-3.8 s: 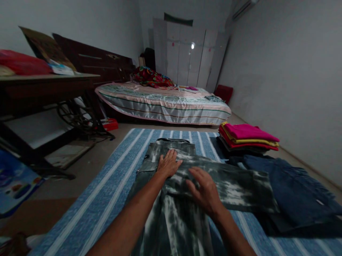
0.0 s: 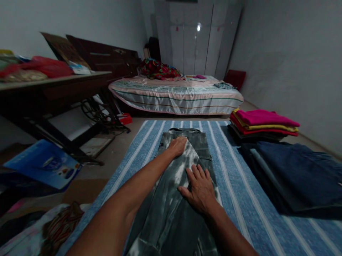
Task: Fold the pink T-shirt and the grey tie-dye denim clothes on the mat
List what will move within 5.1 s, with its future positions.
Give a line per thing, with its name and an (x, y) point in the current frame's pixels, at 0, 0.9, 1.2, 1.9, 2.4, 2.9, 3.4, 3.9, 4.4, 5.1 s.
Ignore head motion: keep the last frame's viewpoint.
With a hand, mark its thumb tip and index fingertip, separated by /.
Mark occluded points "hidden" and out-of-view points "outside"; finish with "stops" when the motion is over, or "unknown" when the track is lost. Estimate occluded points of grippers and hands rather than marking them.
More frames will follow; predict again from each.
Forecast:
grey tie-dye denim jacket: (176, 188) (177, 184) (179, 185) (182, 200) (182, 210) (181, 215) (179, 213) (182, 212) (182, 212) (178, 194)
left hand: (184, 144)/(187, 144) (195, 150)/(190, 142) (196, 154)/(193, 146) (185, 202)/(180, 179) (168, 222)/(171, 207) outside outside outside outside/(173, 230) outside/(182, 217)

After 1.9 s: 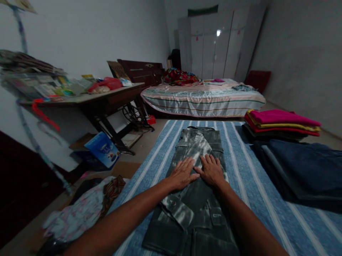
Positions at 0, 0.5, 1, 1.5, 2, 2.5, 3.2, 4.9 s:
grey tie-dye denim jacket: (195, 176) (195, 181) (194, 181) (193, 180) (195, 180) (194, 179) (193, 170) (191, 164)
left hand: (198, 176)/(194, 162) (185, 184)/(187, 177) (161, 214)/(172, 200) (162, 215)/(174, 206) (162, 215)/(176, 204) (182, 203)/(188, 188) (197, 211)/(194, 185) (191, 204)/(195, 188)
right hand: (196, 167)/(201, 157) (200, 169)/(202, 159) (210, 199)/(198, 189) (203, 207)/(193, 199) (205, 206)/(194, 199) (202, 179)/(195, 172) (197, 164)/(200, 154) (189, 143)/(194, 138)

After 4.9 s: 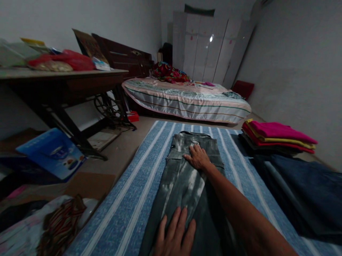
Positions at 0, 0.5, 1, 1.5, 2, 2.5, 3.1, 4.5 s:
grey tie-dye denim jacket: (188, 185) (199, 201) (203, 210) (208, 219) (206, 220) (205, 220) (204, 219) (201, 219)
left hand: (191, 253)/(194, 222) outside/(197, 221) outside/(198, 221) outside outside outside outside outside
right hand: (185, 154)/(190, 147) (193, 178)/(194, 167) outside outside outside outside outside outside

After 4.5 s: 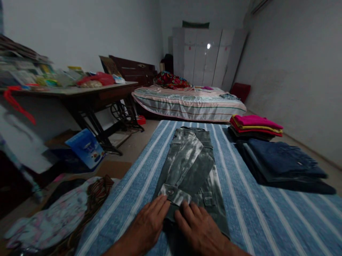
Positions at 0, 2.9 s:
grey tie-dye denim jacket: (190, 171) (189, 153)
left hand: (152, 222)/(170, 203) (181, 148)/(184, 150)
right hand: (181, 226)/(176, 212) (194, 145)/(189, 145)

